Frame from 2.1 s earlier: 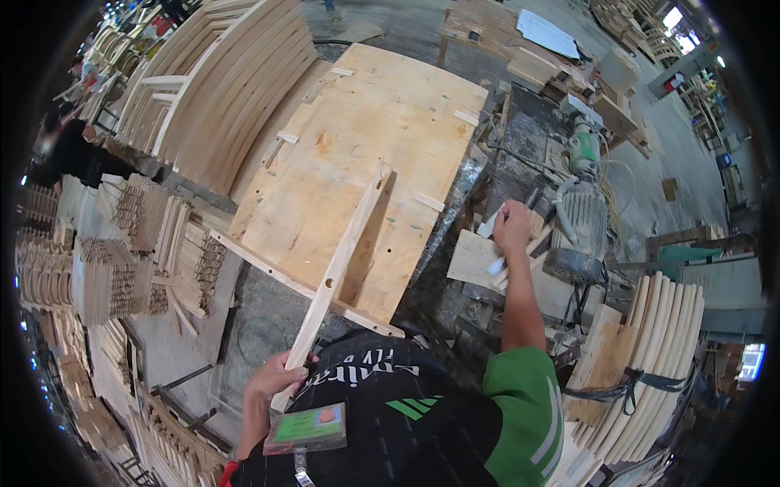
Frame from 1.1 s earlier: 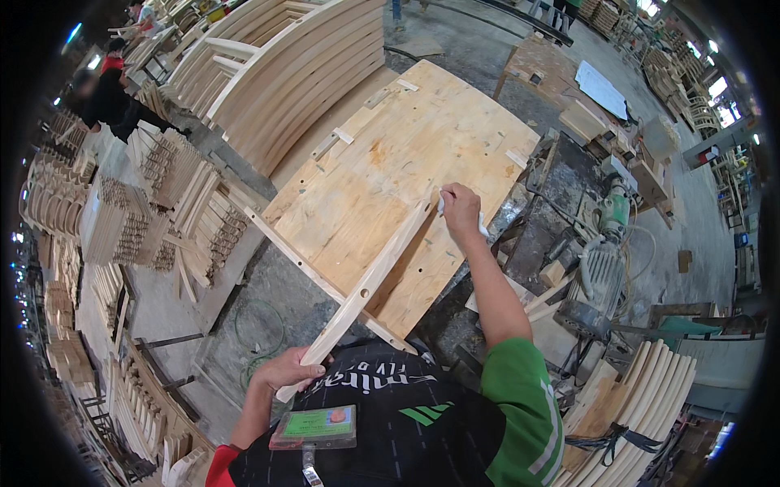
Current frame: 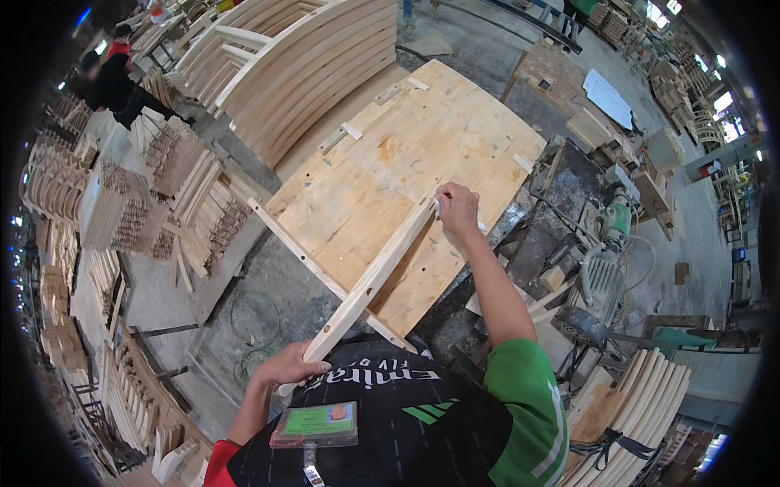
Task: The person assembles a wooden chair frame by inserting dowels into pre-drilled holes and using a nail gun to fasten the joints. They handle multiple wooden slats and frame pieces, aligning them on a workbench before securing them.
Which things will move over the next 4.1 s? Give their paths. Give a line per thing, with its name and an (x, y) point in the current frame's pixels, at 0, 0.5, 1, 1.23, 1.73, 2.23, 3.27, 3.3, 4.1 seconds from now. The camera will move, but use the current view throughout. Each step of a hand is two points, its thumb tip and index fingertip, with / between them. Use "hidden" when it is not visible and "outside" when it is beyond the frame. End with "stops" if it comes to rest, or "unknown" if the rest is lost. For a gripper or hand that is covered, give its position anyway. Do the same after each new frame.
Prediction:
curved wooden side post with holes: (370, 281) (372, 277) (381, 264) (378, 266) (438, 266) (473, 368) outside outside (550, 474)
white cloth rag: (458, 217) (535, 227) (520, 258) stops
left hand: (329, 369)/(328, 358) (325, 364)/(326, 353) (320, 362)/(319, 346) (316, 357)/(314, 342) (326, 342)/(333, 322) (342, 362)/(347, 362) (490, 476)/(504, 460) (496, 475)/(510, 460) (521, 461)/(535, 453)
right hand: (438, 195)/(436, 193) (562, 221)/(561, 216) (531, 269)/(534, 264) (520, 283)/(523, 280) (448, 369)/(451, 364) (382, 408)/(389, 405) outside outside outside/(494, 486)

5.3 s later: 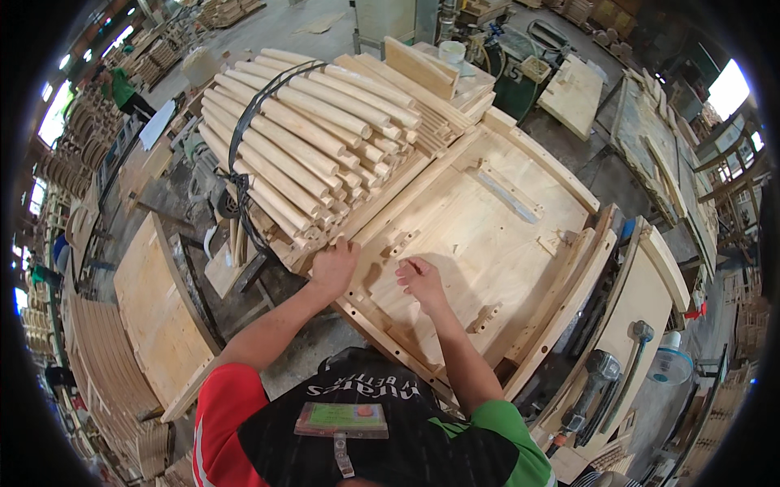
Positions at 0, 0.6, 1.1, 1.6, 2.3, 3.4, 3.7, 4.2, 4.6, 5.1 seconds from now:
round wooden dowel: hidden hidden hidden hidden hidden (452, 270) (442, 273) (437, 274) (435, 275) (448, 281)
left hand: (348, 260)/(349, 249) (335, 275)/(339, 259) (336, 278)/(325, 270) (345, 270)/(334, 262) (357, 276)/(347, 266) (447, 257)/(455, 257) (442, 264)/(450, 268) (433, 264)/(440, 269) (430, 266)/(430, 271) (428, 259)/(427, 271)
right hand: (402, 264)/(397, 266) (405, 197)/(416, 200) (395, 203)/(406, 205) (458, 168)/(457, 167) (368, 118)/(377, 113) (504, 325)/(509, 312) (497, 326)/(500, 315) (489, 328)/(492, 316) (482, 327)/(482, 319) (484, 332)/(496, 321)

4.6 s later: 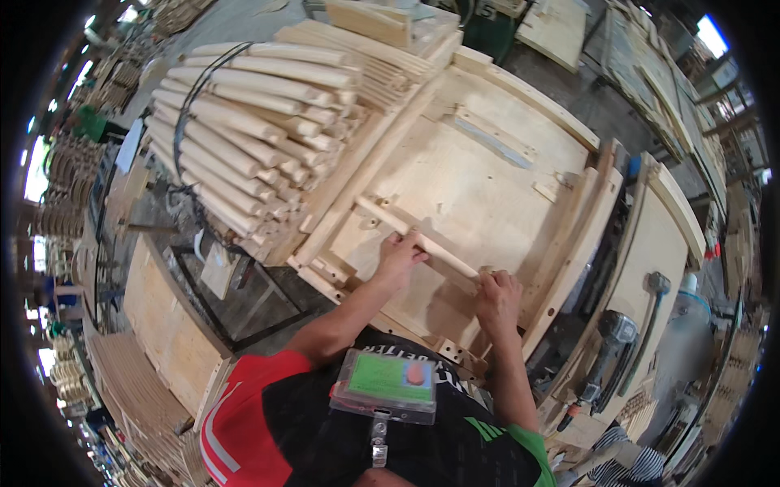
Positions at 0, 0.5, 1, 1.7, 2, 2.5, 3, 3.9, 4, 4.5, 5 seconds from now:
round wooden dowel: (420, 240) (433, 245) stops
flat wooden slat: hidden hidden hidden (363, 41) (484, 84) (532, 157) (513, 122) (499, 126) stops
left hand: (415, 229)/(417, 233) (412, 222)/(414, 235) (434, 230)/(432, 230) (435, 199)/(435, 199) (455, 152)/(460, 149) (515, 138)/(519, 155) (489, 148)/(489, 156) (462, 219)/(458, 219) (463, 221)/(458, 220) (460, 219)/(455, 217) (470, 228)/(464, 226)
right hand: (481, 289)/(480, 280) (482, 297)/(494, 283) (536, 331)/(550, 320) (425, 86)/(426, 61) (564, 128)/(548, 132) (617, 235)/(618, 236) (535, 153)/(541, 131) (520, 147)/(522, 130) (520, 145)/(522, 131) (518, 224)/(532, 208) (507, 354)/(519, 354)

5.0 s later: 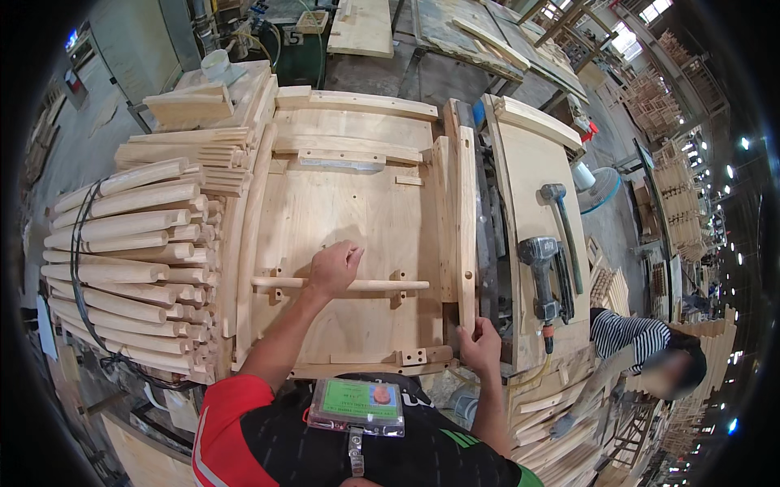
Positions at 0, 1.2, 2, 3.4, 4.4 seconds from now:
curved wooden side post with holes: (467, 231) (446, 226) (442, 227) (433, 232) (432, 229)
left hand: (361, 252)/(355, 252) (361, 251)/(355, 251) (362, 133)/(350, 141) (413, 293)/(407, 279) (413, 292)/(408, 283)
right hand: (460, 330)/(470, 323) (443, 337)/(454, 334) (438, 346)/(449, 342) (428, 326)/(442, 327) (426, 317)/(438, 321)

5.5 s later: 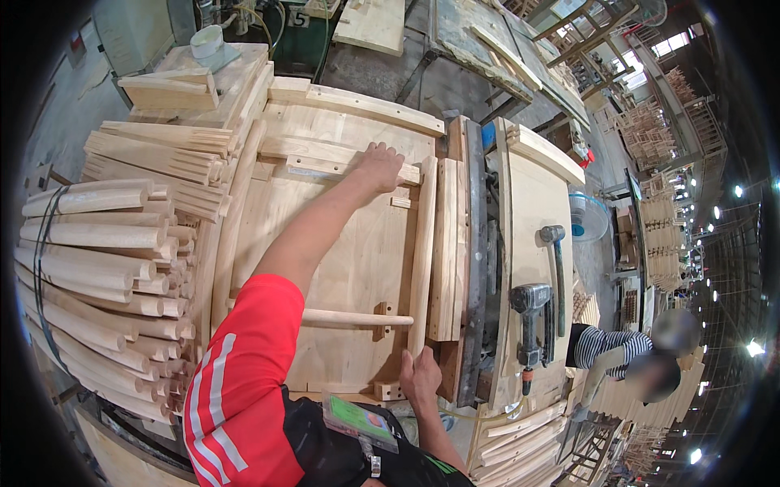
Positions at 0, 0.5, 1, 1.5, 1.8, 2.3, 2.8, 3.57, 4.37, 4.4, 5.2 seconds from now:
curved wooden side post with holes: (423, 256) (423, 256) (422, 255) (423, 256) (415, 256) (416, 259) (413, 270) stops
pneumatic nail gun: (531, 320) (531, 320) (531, 320) (531, 320) (531, 320) (531, 320) (531, 320) hidden (451, 351) (435, 363) (403, 361)
left hand: (400, 181)/(398, 161) (401, 179)/(399, 160) (401, 178)/(398, 159) (399, 183)/(394, 156) (373, 188)/(359, 148) (375, 189)/(360, 147) (374, 189)/(356, 150) (381, 189)/(364, 149) (412, 351)/(425, 359) (408, 354)/(424, 364) (365, 347)/(381, 351)
right hand: (406, 354)/(418, 357) (405, 356)/(418, 358) (409, 353)/(420, 367) (422, 352)/(421, 357) (416, 353)/(415, 355) (410, 355)/(419, 349) (366, 374)/(367, 368) (516, 324)/(530, 311) (454, 385)/(460, 345) (441, 395)/(444, 354) (392, 386)/(411, 360)

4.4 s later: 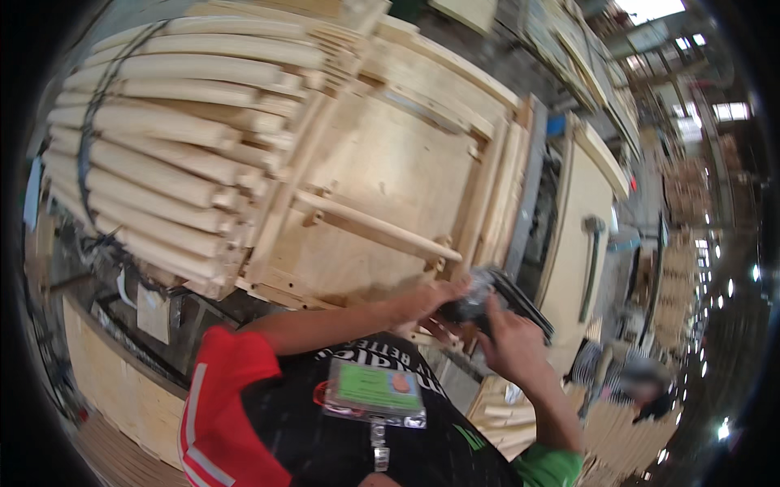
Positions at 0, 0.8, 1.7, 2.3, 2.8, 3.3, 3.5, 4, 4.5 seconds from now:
curved wooden side post with holes: (305, 158) (305, 158) (305, 158) (305, 158) (305, 158) (305, 158) (305, 158) (362, 147) (354, 151)
round wooden dowel: (379, 226) (379, 226) (379, 226) (379, 226) (379, 226) (379, 226) (379, 226) (384, 220) (407, 229)
flat wooden slat: (429, 93) (429, 93) (429, 93) (429, 93) (429, 93) (429, 93) (429, 93) (441, 94) (467, 87)
curved wooden side post with holes: (479, 207) (479, 207) (479, 207) (479, 207) (479, 207) (479, 207) (479, 207) (471, 205) (516, 209)
pneumatic nail gun: (485, 304) (452, 298) (340, 213) (357, 228) (532, 284) (576, 306) stops
left hand: (467, 285)/(472, 305) (419, 276)/(430, 286) (302, 224)/(330, 215) (314, 229)/(343, 232) (302, 261)/(292, 234) (299, 253)/(291, 227) (289, 244)/(280, 220) (288, 240)/(282, 209) (295, 229)/(308, 200)
right hand: (481, 339)/(495, 298) (437, 318)/(457, 302) (375, 238)/(347, 221) (372, 266)/(342, 225) (505, 310)/(533, 283) (556, 310)/(577, 301) (483, 293)/(500, 288) (442, 281)/(451, 278) (467, 298)/(474, 292)

